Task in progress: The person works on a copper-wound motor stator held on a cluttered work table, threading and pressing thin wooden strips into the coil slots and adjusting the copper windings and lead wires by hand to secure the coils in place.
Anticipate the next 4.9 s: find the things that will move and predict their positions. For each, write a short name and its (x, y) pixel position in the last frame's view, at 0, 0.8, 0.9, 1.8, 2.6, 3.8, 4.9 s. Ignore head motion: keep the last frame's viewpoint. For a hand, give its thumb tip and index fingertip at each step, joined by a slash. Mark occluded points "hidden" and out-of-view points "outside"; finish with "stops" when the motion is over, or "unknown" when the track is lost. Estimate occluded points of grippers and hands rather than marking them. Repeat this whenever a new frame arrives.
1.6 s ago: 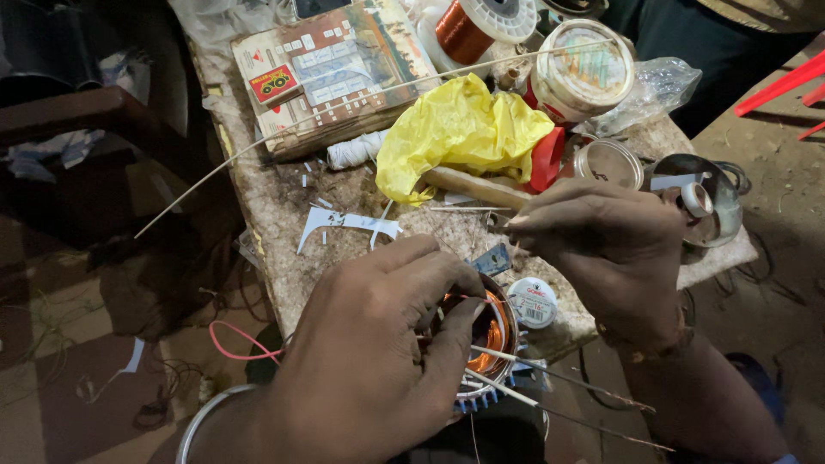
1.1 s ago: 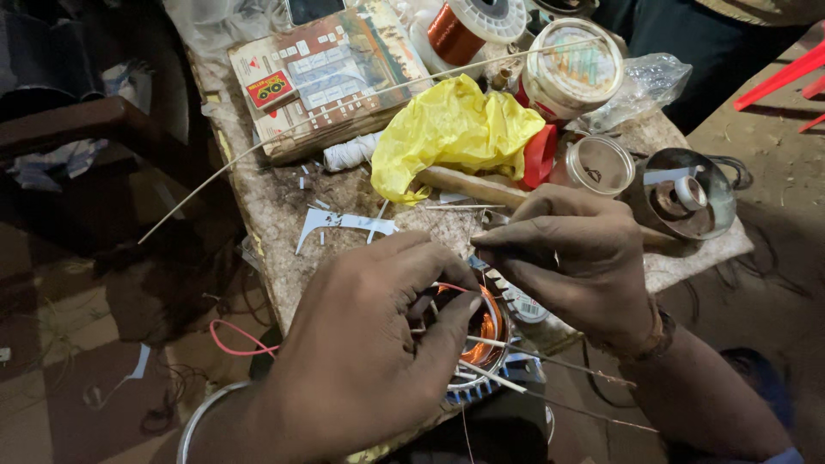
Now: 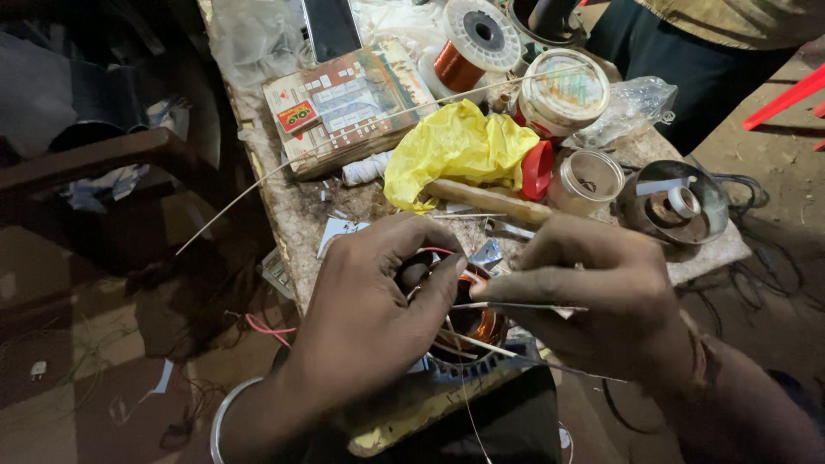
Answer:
thin red lead wire: (434, 250) (432, 246) (428, 245) (424, 240) (420, 240) (439, 248) (432, 250)
left hand: (456, 266)/(452, 252) (454, 259)/(447, 238) (449, 258)/(443, 239) (450, 255)/(445, 243) (428, 242)/(440, 228) (449, 265)/(447, 240) (456, 265)/(446, 239)
right hand: (492, 310)/(487, 286) (517, 231)/(514, 206) (524, 247)/(522, 228) (528, 210)/(521, 207) (477, 253)/(477, 235) (471, 249)/(472, 237) (477, 228)/(477, 206)

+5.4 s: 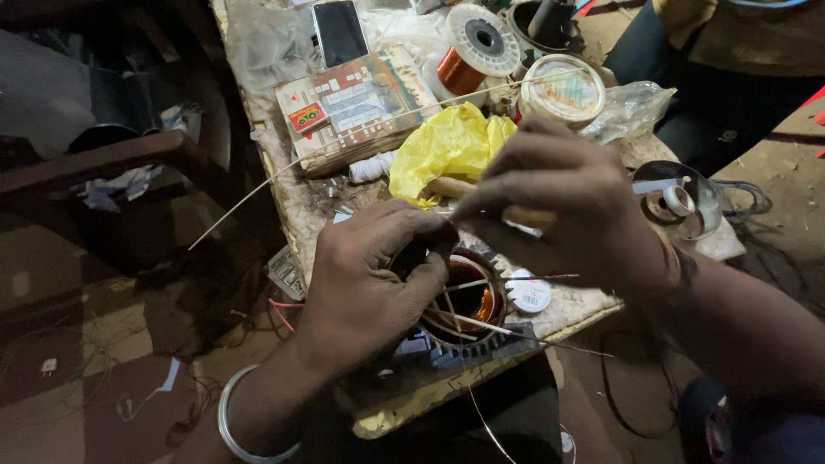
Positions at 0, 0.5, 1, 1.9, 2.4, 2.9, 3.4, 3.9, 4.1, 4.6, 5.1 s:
thin red lead wire: (441, 227) hidden hidden hidden hidden (410, 234) (422, 234) hidden hidden hidden hidden
right hand: (462, 228)/(465, 216) (483, 279)/(476, 253) (481, 277)/(480, 259) (497, 284)/(485, 259) (471, 279)/(455, 250) (474, 269)/(468, 244) (473, 265)/(475, 246) (486, 272)/(480, 250) (465, 208)/(468, 190) (459, 222)/(461, 208) (474, 258)/(471, 238)

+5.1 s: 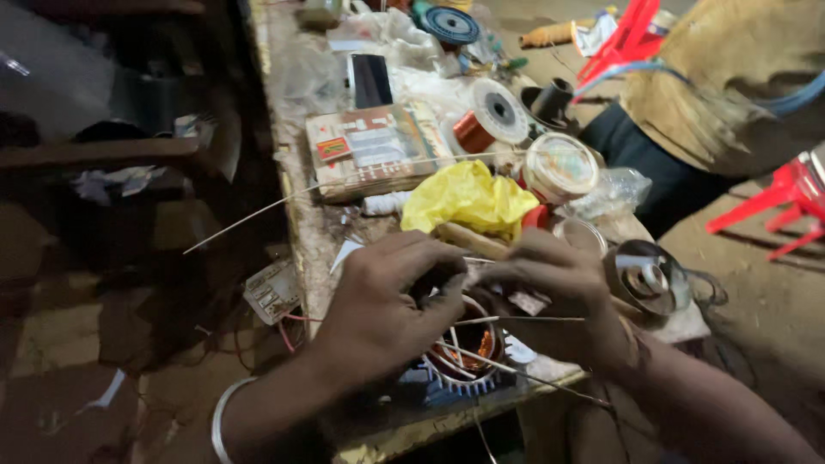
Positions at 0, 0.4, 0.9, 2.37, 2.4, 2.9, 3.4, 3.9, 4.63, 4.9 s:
right hand: (480, 299)/(482, 280) (488, 302)/(495, 283) (488, 289)/(498, 274) (483, 278)/(486, 261) (480, 283)/(483, 267) (472, 281)/(476, 262) (480, 306)/(481, 277) (480, 300)/(479, 281) (482, 271)/(487, 255) (489, 290)/(496, 272)

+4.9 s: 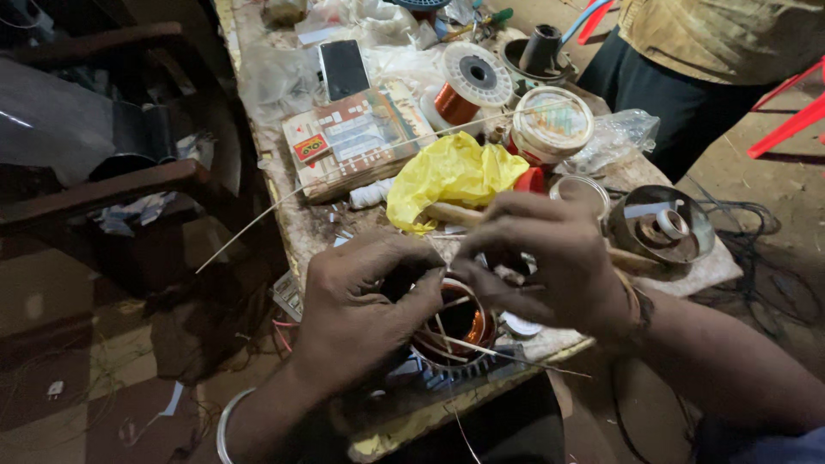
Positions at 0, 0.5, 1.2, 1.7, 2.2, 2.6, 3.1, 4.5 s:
thin red lead wire: hidden hidden (374, 265) (372, 255) (366, 269) (384, 272) (403, 275) (419, 270)
left hand: (436, 282)/(434, 255) (433, 276)/(431, 254) (425, 270)/(421, 250) (415, 269)/(412, 254) (417, 280)/(417, 264) (423, 297)/(419, 285) (431, 289)/(428, 282) (448, 282)/(438, 274)
right hand: (466, 272)/(470, 253) (481, 224)/(480, 213) (709, 284)/(715, 266) (647, 410)/(650, 392) (481, 461)/(490, 447) (515, 429)/(518, 421) (626, 402)/(631, 404) outside

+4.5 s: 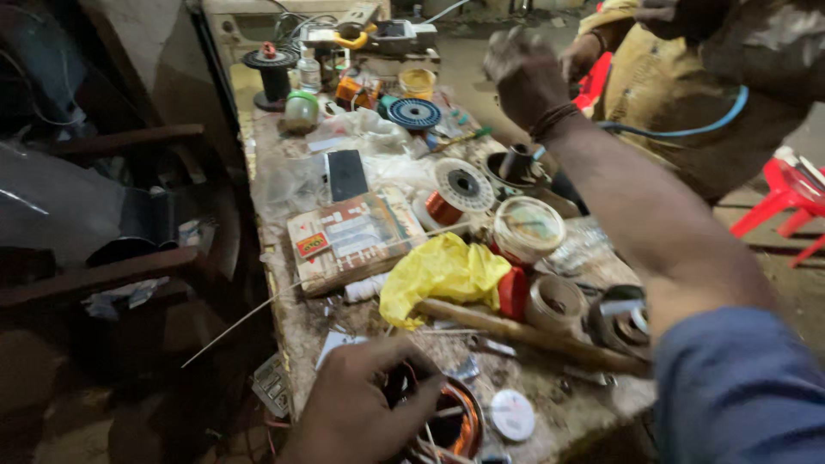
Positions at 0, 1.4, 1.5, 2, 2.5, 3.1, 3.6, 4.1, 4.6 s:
metal scissors with dark handles: hidden (548, 397) (551, 392) (646, 442) outside (520, 454) (553, 426) (555, 367) (572, 456)
thin red lead wire: (410, 374) (400, 350) (400, 351) (395, 354) (418, 366) (422, 367) (408, 352) (380, 348) (378, 355)
left hand: (438, 386)/(429, 378) (430, 379)/(422, 366) (433, 378)/(425, 366) (436, 382)/(430, 368) (447, 384)/(445, 365) (446, 385)/(446, 369) (445, 378)/(437, 358) (402, 343)/(417, 339) (401, 357)/(412, 338)
right hand: (477, 65)/(476, 57) (575, 409)/(584, 393) (579, 415)/(588, 400) outside outside outside outside/(552, 463) (597, 381)/(600, 371) (521, 365)/(521, 345)

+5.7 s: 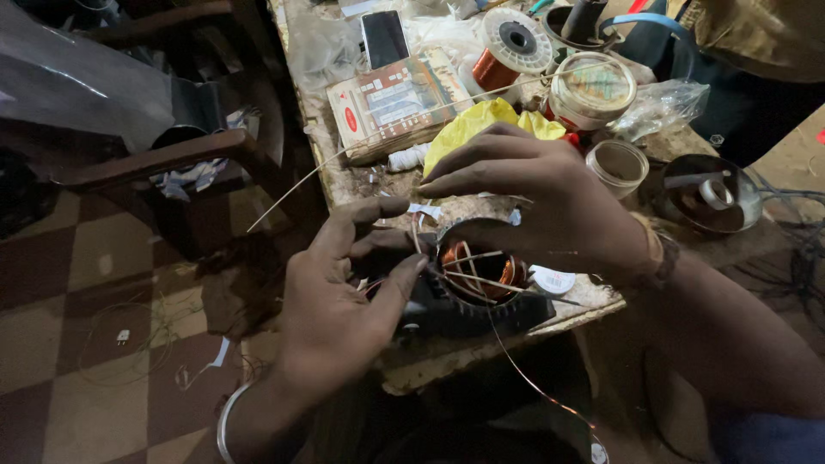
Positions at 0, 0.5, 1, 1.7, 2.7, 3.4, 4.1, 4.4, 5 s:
thin red lead wire: (416, 232) (426, 206) (379, 276) hidden hidden hidden hidden hidden hidden
white-sleeved copper lead wire: (470, 258) (470, 258) (462, 230) (464, 219) (438, 239) (424, 254) (419, 239) (430, 217) (435, 219)
left hand: (418, 264)/(401, 198) (438, 224)/(423, 171) (425, 246)/(410, 225) (439, 281)/(430, 263) (438, 286)/(426, 273) (427, 269)/(414, 257) (419, 257)/(406, 254) (418, 256)/(410, 248) (423, 255)/(405, 234)
right hand: (454, 241)/(433, 194) (467, 243)/(457, 219) (462, 252)/(453, 236) (478, 217)/(471, 215) (459, 237)/(456, 224) (436, 254)/(425, 242) (435, 234)/(416, 229) (473, 202)/(445, 185) (487, 223)/(484, 206)

